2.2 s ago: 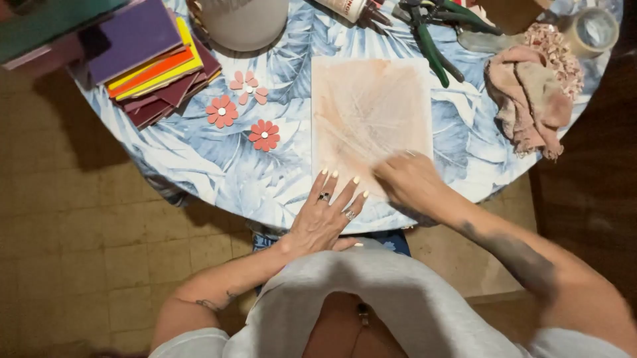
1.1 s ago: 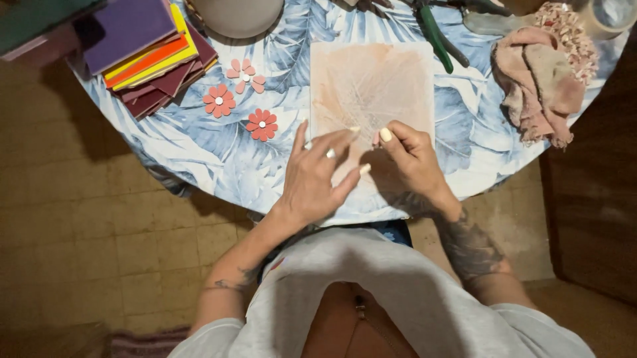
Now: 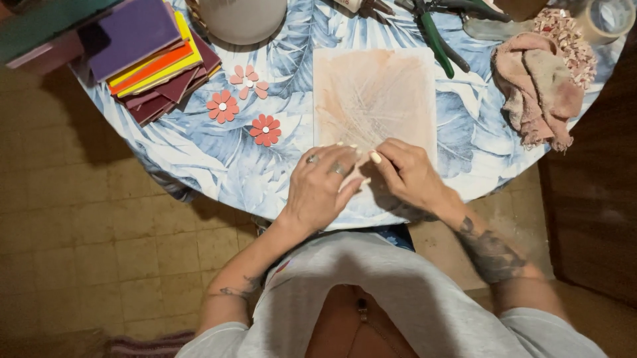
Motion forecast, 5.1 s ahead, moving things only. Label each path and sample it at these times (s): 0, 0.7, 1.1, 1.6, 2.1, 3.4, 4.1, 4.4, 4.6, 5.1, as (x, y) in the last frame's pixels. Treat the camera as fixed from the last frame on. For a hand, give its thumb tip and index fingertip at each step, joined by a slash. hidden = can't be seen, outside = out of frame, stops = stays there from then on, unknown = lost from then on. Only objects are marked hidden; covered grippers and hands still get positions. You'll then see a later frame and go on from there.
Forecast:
small pink petal-shaped tile: (369, 159) hidden hidden (354, 162) (392, 171) (360, 160) (378, 171) hidden hidden hidden
left hand: (364, 178)/(358, 156) (357, 221)/(355, 174) (356, 207)/(350, 173) (352, 169)/(356, 155) (345, 194)/(344, 178) (354, 174)/(356, 149) (360, 194)/(356, 177) (357, 221)/(356, 187) (356, 228)/(358, 187) (363, 231)/(359, 187)
right hand: (373, 155)/(377, 165) (337, 129)/(341, 127) (423, 146)/(421, 139) (355, 156)/(362, 176) (397, 172)/(402, 172) (366, 161)/(370, 168) (384, 170)/(388, 173) (376, 172)/(384, 171) (326, 120)/(333, 120) (436, 149)/(439, 151)

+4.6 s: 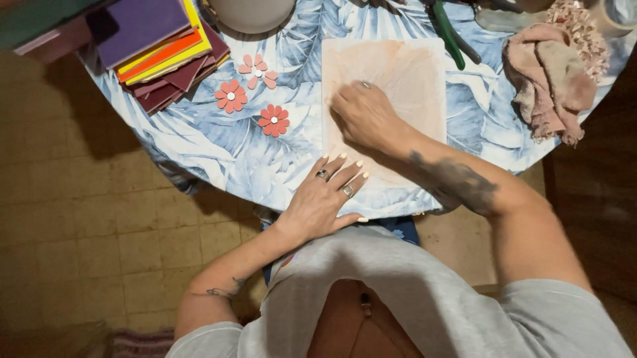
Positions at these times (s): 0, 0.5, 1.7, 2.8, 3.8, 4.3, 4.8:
small pink petal-shaped tile: hidden hidden (403, 168) hidden (403, 155) hidden hidden
right hand: (334, 109)/(342, 110) (446, 140)/(448, 142) (404, 171)/(411, 170) (333, 119)/(339, 114) (405, 149)/(408, 161) (337, 97)/(347, 104) (439, 145)/(439, 146)

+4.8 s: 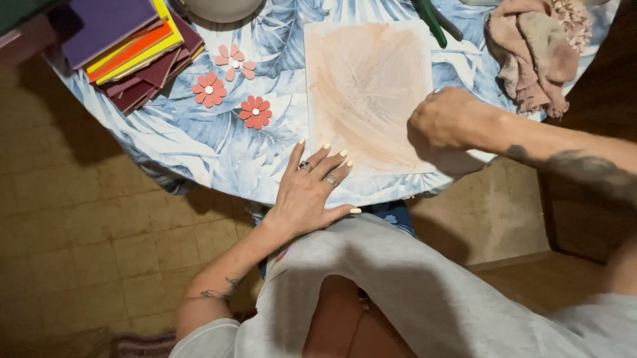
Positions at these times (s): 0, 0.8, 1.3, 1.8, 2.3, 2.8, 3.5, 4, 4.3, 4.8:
small pink petal-shaped tile: hidden (359, 124) (359, 129) (358, 119) (357, 109) (355, 98) (352, 92) (351, 96) stops
left hand: (357, 209)/(350, 167) (356, 133)/(356, 117) (357, 157)/(347, 138) (350, 183)/(345, 154) (350, 162)/(344, 135) (348, 107)/(356, 81) (346, 104)/(350, 79) (346, 110)/(344, 81) (340, 107)/(346, 84) (347, 105)/(349, 98)
right hand: (425, 126)/(425, 128) (362, 119)/(359, 133) (363, 126)/(368, 133) (338, 116)/(347, 116) (397, 110)/(408, 109) (359, 92)/(362, 111) (357, 92)/(359, 111) (355, 99)/(356, 113) (355, 98)/(357, 112) (361, 92)/(362, 109)

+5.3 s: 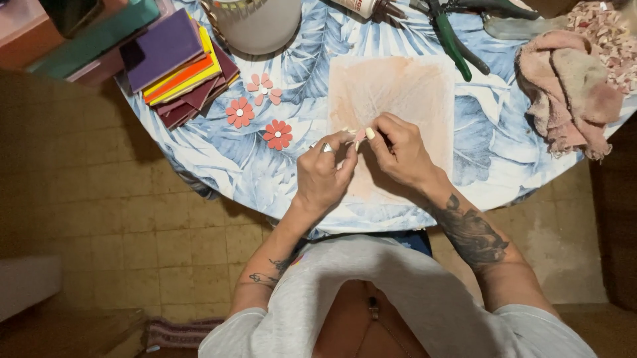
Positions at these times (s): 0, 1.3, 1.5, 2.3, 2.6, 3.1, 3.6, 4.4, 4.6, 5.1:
small pink petal-shaped tile: (360, 134) (404, 164) (398, 166) (367, 174) (364, 174) (365, 171) (370, 169) hidden hidden hidden
left hand: (352, 143)/(350, 136) (353, 227)/(352, 192) (353, 227)/(351, 193) (357, 183)/(363, 158) (355, 185)/(366, 161) (361, 179)/(363, 165) (357, 227)/(357, 204) (355, 244)/(350, 202) stops
right hand: (369, 126)/(372, 142) (403, 167)/(408, 163) (339, 158)/(344, 157) (370, 166)/(376, 178) (368, 169)/(376, 179) (368, 166)/(378, 176) (376, 170)/(384, 169) (416, 189)/(421, 189) (376, 179)/(377, 175) (420, 189)/(426, 188)

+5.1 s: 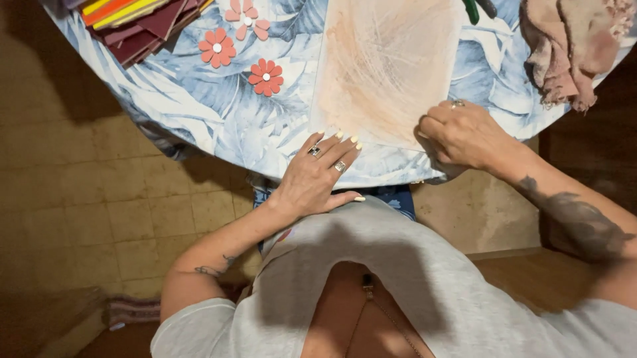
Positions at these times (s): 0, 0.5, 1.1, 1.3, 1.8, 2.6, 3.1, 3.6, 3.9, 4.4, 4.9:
small pink petal-shaped tile: hidden (408, 129) (387, 126) (384, 130) (385, 126) hidden hidden (384, 105) (377, 96) (387, 88) (395, 95)
left hand: (362, 195)/(359, 151) (367, 186)/(363, 148) (377, 144)/(387, 115) (380, 144)/(391, 117) (380, 134)/(382, 115) (367, 175)/(360, 136) (369, 184)/(359, 134) (366, 133)/(364, 95) (375, 110)/(380, 83) (386, 97)/(390, 74) (395, 105)/(396, 82)
right hand: (427, 137)/(433, 135) (411, 121)/(416, 135) (392, 135)/(396, 142) (391, 131)/(395, 138) (388, 119)/(397, 130) (402, 132)/(409, 130) (362, 121)/(366, 113) (391, 100)/(392, 110) (384, 91)/(381, 109) (394, 80)/(387, 101) (397, 81)/(397, 109)

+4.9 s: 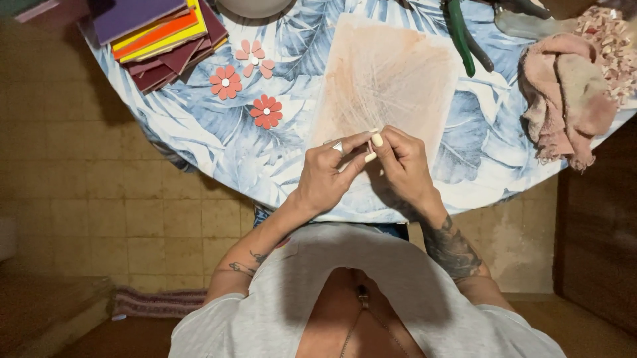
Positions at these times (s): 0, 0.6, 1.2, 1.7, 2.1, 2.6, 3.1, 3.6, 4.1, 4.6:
small pink petal-shaped tile: (370, 145) (383, 174) (372, 165) (362, 156) (352, 148) (351, 152) (341, 154) (272, 111) (243, 73) (248, 69)
left hand: (369, 154)/(372, 134) (343, 203)/(342, 176) (339, 222)/(339, 176) (341, 196)/(344, 164) (338, 154)/(351, 137) (337, 139)/(352, 158) (332, 148)/(341, 152) (256, 132)/(257, 120) (216, 88)/(208, 78) (231, 78)/(222, 65)
right hand: (372, 133)/(373, 157) (390, 173)/(402, 177) (336, 123)/(346, 135) (387, 152)/(393, 151) (354, 152)/(347, 161) (351, 156)/(343, 165) (343, 161)/(340, 168) (273, 102)/(281, 107) (245, 71)/(253, 66) (255, 76)/(255, 60)

